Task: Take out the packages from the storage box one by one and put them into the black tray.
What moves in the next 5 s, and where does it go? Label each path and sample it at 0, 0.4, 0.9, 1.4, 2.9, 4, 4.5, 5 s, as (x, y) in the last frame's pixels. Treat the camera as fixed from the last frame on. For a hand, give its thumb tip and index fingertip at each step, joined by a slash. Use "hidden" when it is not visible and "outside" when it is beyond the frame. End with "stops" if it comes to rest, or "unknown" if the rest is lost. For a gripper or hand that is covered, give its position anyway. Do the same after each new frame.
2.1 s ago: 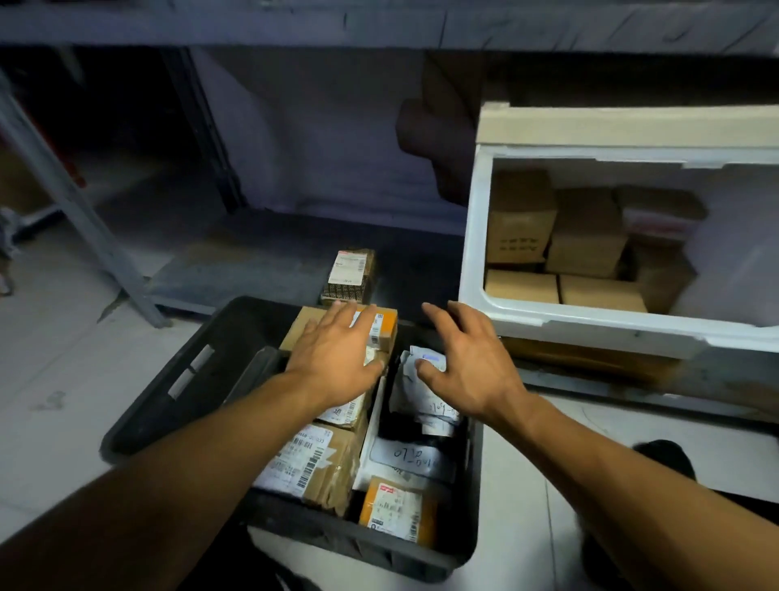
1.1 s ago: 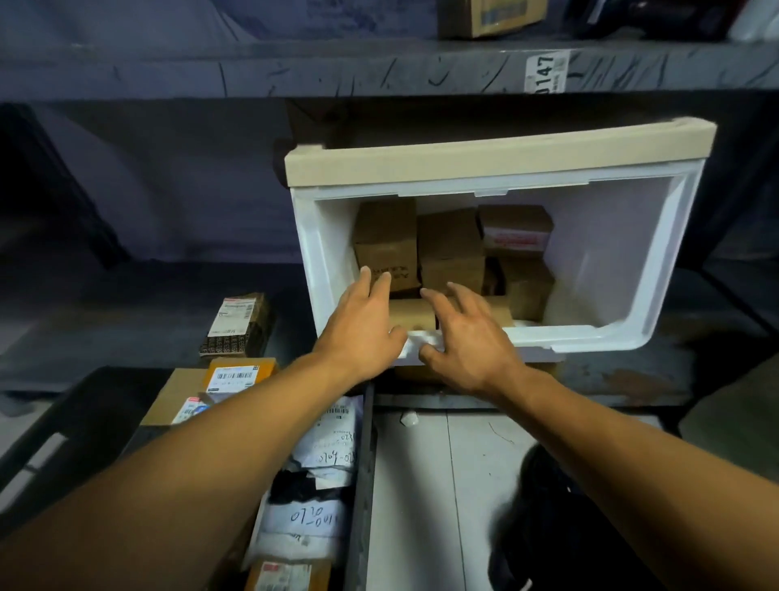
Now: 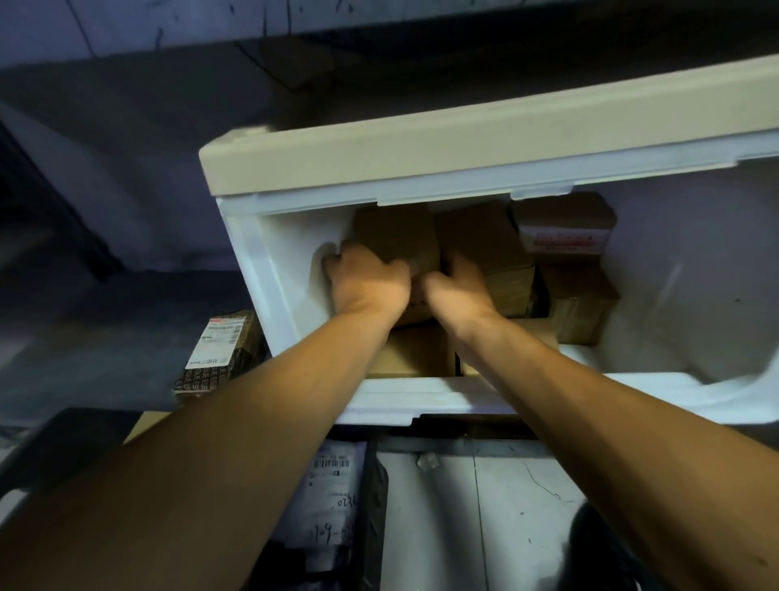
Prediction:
cardboard box with printed handling symbols: (399, 253) (402, 296) (400, 347) (367, 392) (419, 404) (413, 401) (365, 392) (375, 396)
left hand: (393, 258)/(360, 253) (378, 258)/(341, 259) (364, 300)/(340, 291) (303, 321)/(302, 353) (335, 342)/(337, 353) (285, 326)/(338, 372) (240, 328)/(309, 365) (140, 305)/(304, 373)
right hand: (408, 271)/(414, 254) (425, 275)/(442, 268) (445, 308)/(461, 314) (392, 373)/(403, 385) (538, 340)/(500, 344) (522, 329)/(486, 342) (481, 341)/(493, 358) (513, 380)/(480, 360)

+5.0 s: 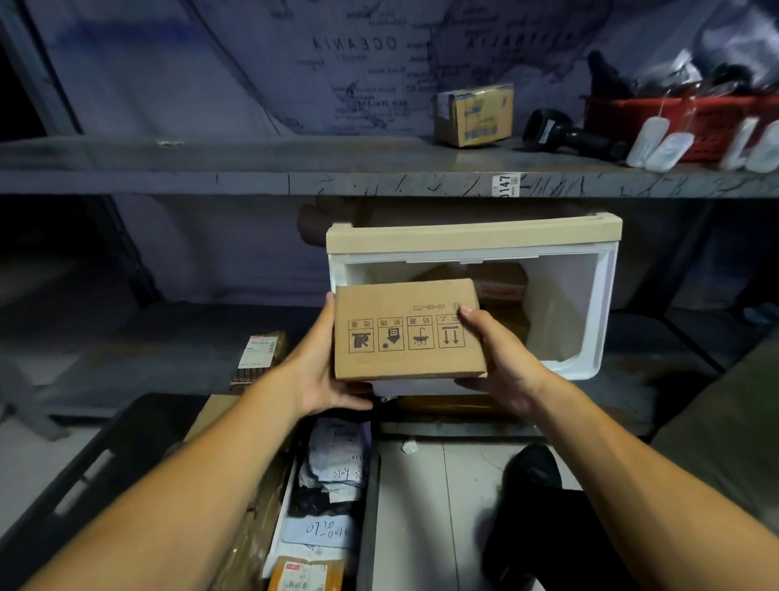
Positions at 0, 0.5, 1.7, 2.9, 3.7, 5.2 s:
cardboard box with printed handling symbols: (409, 330) (430, 361) (417, 319) (332, 381) (171, 368) (135, 394)
left hand: (336, 290)/(376, 327) (387, 339)/(370, 323) (377, 336)/(384, 349) (284, 339)/(294, 355) (124, 329)/(127, 355) (109, 372)/(105, 383)
right hand: (454, 309)/(447, 324) (496, 311)/(471, 362) (433, 307)/(447, 292) (398, 332)/(395, 350) (236, 346)/(227, 343) (173, 383)/(185, 382)

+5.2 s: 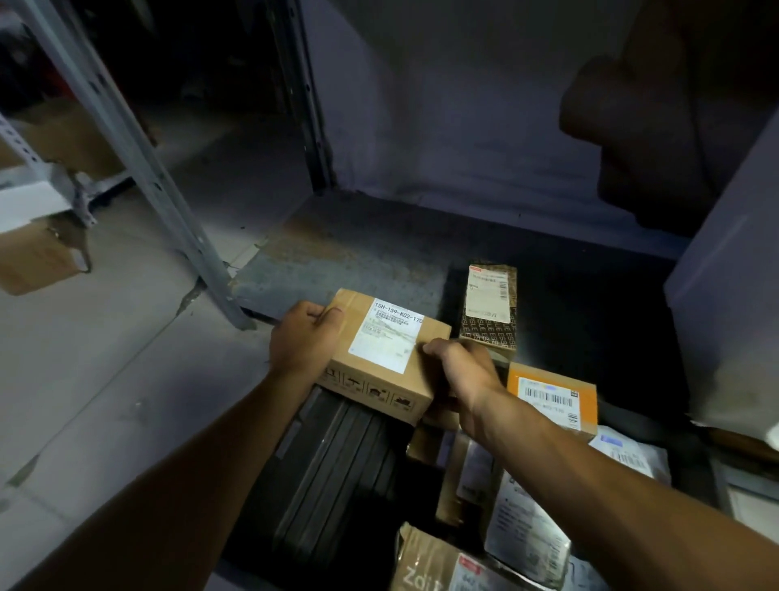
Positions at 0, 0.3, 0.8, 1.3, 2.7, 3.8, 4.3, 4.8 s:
cardboard box with printed handling symbols: (382, 353) (383, 362) (382, 372) (381, 377) (386, 386) (382, 370) stops
left hand: (337, 304)/(331, 317) (337, 320)/(332, 334) (343, 332)/(342, 339) (344, 342)/(336, 336) (367, 358)/(357, 341) (444, 394)/(435, 313) (687, 464)/(669, 345) outside
right hand: (424, 344)/(434, 342) (425, 347)/(434, 346) (413, 366)/(419, 371) (409, 366)/(413, 385) (401, 374)/(408, 367) (514, 414)/(533, 336) outside outside

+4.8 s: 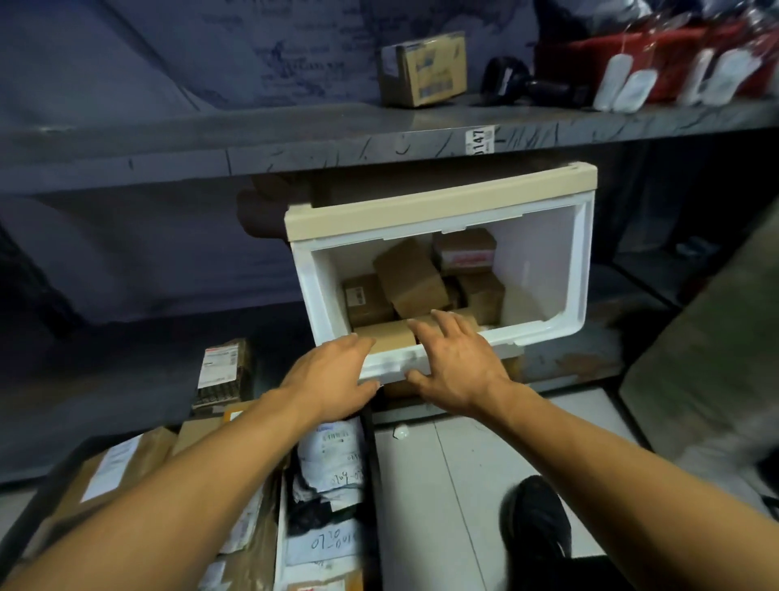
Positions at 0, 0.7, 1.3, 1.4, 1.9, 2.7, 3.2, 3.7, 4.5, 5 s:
taped cardboard box with shipping label: (410, 278) (410, 278) (408, 276) (408, 276) (412, 280) (412, 325) (412, 334) (391, 334) (384, 317) (372, 347)
left hand: (380, 379)/(376, 334) (409, 322)/(398, 293) (408, 288)/(401, 277) (401, 289)/(396, 275) (426, 273)/(385, 266) (395, 337)/(372, 291) (346, 361)/(351, 298) (330, 303)/(341, 319) (314, 288)/(323, 305) (295, 283)/(322, 296)
right hand: (405, 368)/(410, 316) (425, 314)/(432, 277) (413, 288)/(416, 278) (417, 289)/(420, 274) (426, 287)/(432, 269) (476, 259)/(472, 284) (461, 278)/(445, 302) (449, 303)/(433, 310) (441, 362)/(440, 263) (426, 288)/(402, 319)

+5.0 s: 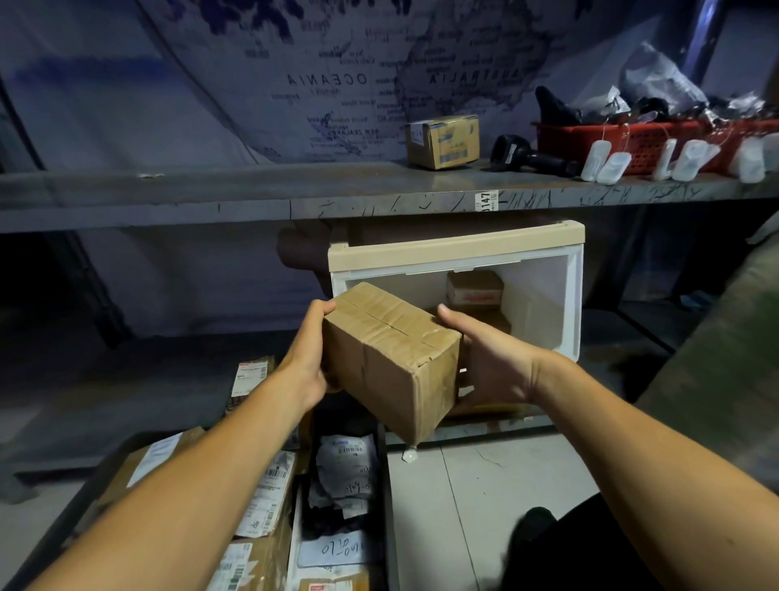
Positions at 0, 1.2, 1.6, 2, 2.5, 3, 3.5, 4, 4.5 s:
taped cardboard box with shipping label: (392, 359) (407, 349) (414, 354) (439, 339) (415, 356) (423, 382) (398, 361) (333, 376) (183, 428)
left hand: (338, 302)/(355, 315) (389, 332)/(395, 342) (377, 337)/(396, 346) (376, 316)/(382, 344) (368, 327)/(371, 335) (382, 325)/(388, 337) (362, 351)/(371, 345) (297, 366)/(309, 362) (146, 408)/(174, 412)
right hand: (438, 311)/(418, 336) (428, 324)/(445, 325) (452, 307)/(445, 323) (472, 306)/(482, 326) (479, 298)/(481, 322) (439, 346)/(436, 364) (424, 331)/(417, 347) (365, 347)/(359, 364) (226, 394)/(221, 411)

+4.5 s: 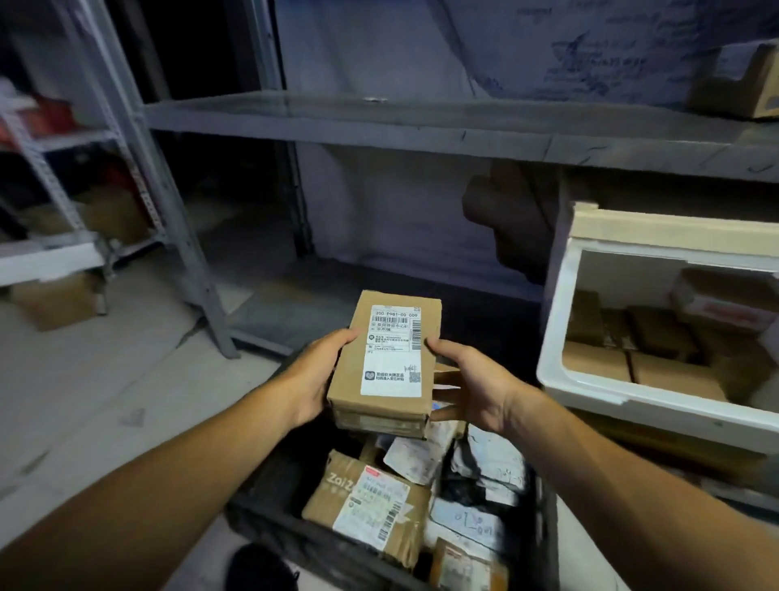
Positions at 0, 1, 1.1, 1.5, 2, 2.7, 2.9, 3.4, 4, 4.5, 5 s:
taped cardboard box with shipping label: (386, 362) (264, 428) (268, 433) (281, 450) (295, 450) (294, 444) (294, 444) (294, 444) (294, 444) (294, 444) hidden
flat tan cardboard box: (677, 378) (677, 378) (677, 378) (677, 378) (677, 378) (677, 378) (677, 378) (677, 378) (677, 378) (677, 378) (653, 377)
left hand: (357, 331)/(375, 342) (252, 399)/(262, 405) (258, 403)/(263, 411) (266, 423)/(262, 427) (288, 432)/(285, 425) (287, 405)/(281, 387) (314, 404)/(312, 356) (432, 393)/(428, 335) (620, 402)/(618, 345) (635, 365)/(627, 343) (669, 393)/(647, 359)
right hand: (427, 342)/(415, 356) (281, 417)/(276, 414) (281, 425)/(275, 421) (284, 443)/(281, 441) (288, 442)/(295, 445) (312, 399)/(325, 383) (338, 404)/(353, 362) (473, 397)/(493, 345) (653, 423)/(671, 372) (662, 381)/(676, 364) (664, 376)/(670, 375)

